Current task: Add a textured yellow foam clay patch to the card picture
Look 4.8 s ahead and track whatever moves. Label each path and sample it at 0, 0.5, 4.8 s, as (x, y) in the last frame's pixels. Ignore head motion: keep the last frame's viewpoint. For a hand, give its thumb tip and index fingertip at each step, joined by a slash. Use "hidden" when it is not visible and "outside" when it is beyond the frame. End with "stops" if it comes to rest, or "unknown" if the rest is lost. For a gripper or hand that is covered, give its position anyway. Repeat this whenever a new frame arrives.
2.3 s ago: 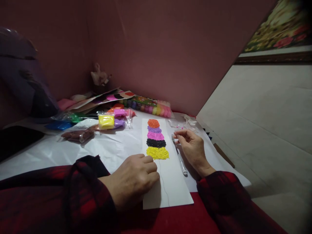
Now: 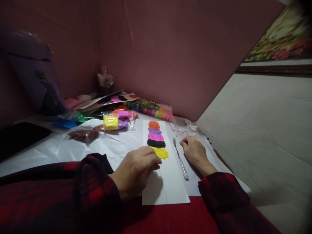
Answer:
left hand: (157, 161)/(161, 166) (157, 154)/(161, 156) (154, 142)/(152, 143)

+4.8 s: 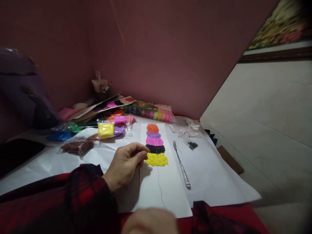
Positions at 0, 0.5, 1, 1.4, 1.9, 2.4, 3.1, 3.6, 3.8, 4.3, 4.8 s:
small metal fork: (182, 166) (179, 159) (171, 132) (173, 136) (167, 124) (159, 129) (157, 129) (156, 129) (156, 129) (156, 130) (159, 128)
left hand: (150, 152)/(149, 152) (170, 195)/(159, 199) (174, 208)/(158, 201) (172, 200)/(160, 198) (170, 197)/(161, 196) (170, 194)/(163, 198) stops

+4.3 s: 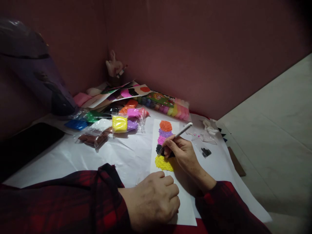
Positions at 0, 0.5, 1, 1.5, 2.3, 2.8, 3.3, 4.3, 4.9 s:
small metal fork: (175, 138) (178, 136) (177, 136) (177, 137) (176, 139) (176, 139) (176, 139) (203, 135) (184, 150)
left hand: (179, 201)/(172, 204) (179, 203)/(171, 204) (180, 202)/(172, 204) (179, 204)/(172, 205) (179, 203)/(171, 204) (179, 203)/(172, 205) (179, 203)/(172, 205) (178, 201)/(173, 204) (175, 209)/(170, 213)
right hand: (166, 139)/(165, 146) (168, 138)/(166, 144) (167, 139)/(164, 145) (167, 139)/(165, 145) (165, 141)/(163, 146) (165, 141)/(163, 146) (166, 140)/(164, 147) (195, 135)/(193, 145) (169, 153)/(170, 155)

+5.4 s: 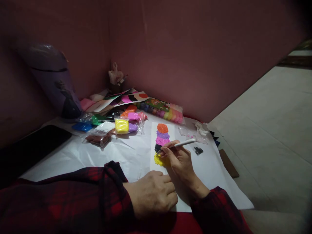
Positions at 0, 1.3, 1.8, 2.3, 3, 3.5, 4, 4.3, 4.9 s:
small metal fork: (176, 146) (182, 140) (174, 144) stops
right hand: (164, 147)/(165, 149) (169, 141)/(169, 144) (163, 145)/(163, 148) (163, 146)/(163, 148) stops

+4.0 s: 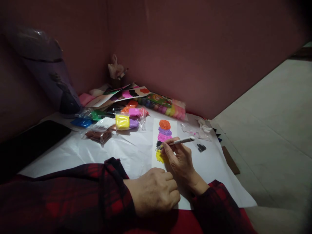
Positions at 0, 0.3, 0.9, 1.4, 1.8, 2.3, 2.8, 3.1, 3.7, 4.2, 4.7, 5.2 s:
small metal fork: (176, 142) (179, 142) (178, 143) (191, 141) (199, 142) (189, 139) (191, 141) (191, 140) (193, 143) (195, 145) (198, 153) (194, 143)
left hand: (177, 193)/(171, 198) (177, 191)/(171, 197) (176, 192)/(171, 197) (177, 193)/(171, 197) (182, 190)/(177, 195) (190, 209)/(171, 199) (180, 190)/(176, 194) (181, 187)/(173, 186) (161, 154)/(164, 156) stops
right hand: (165, 143)/(165, 146) (167, 143)/(167, 145) (167, 144)/(167, 146) (177, 141)/(176, 140) (201, 147)/(199, 152) (189, 142)/(191, 145) (191, 139)/(190, 143) (190, 140)/(189, 145) (192, 144)/(190, 146) (192, 145)/(191, 145) (201, 138)/(201, 147) (198, 149)/(193, 149)

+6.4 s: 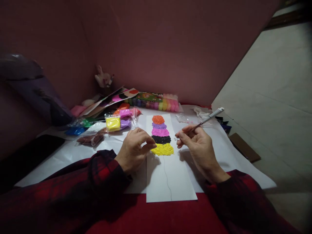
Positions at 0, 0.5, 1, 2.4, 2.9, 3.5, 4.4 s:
small metal fork: (199, 125) (194, 128) (197, 127) (200, 127) (189, 130) (152, 148) (143, 136)
left hand: (154, 143)/(154, 147) (157, 149)/(157, 153) (157, 151)/(158, 154) (152, 148)/(159, 158) (154, 149)/(158, 158) (163, 153)/(170, 156) (154, 136)/(155, 138)
right hand: (178, 131)/(184, 130) (175, 133)/(179, 134) (176, 133)/(181, 134) (178, 133)/(183, 133) (171, 139)/(175, 139) (160, 160)/(156, 168) (164, 143)/(167, 155)

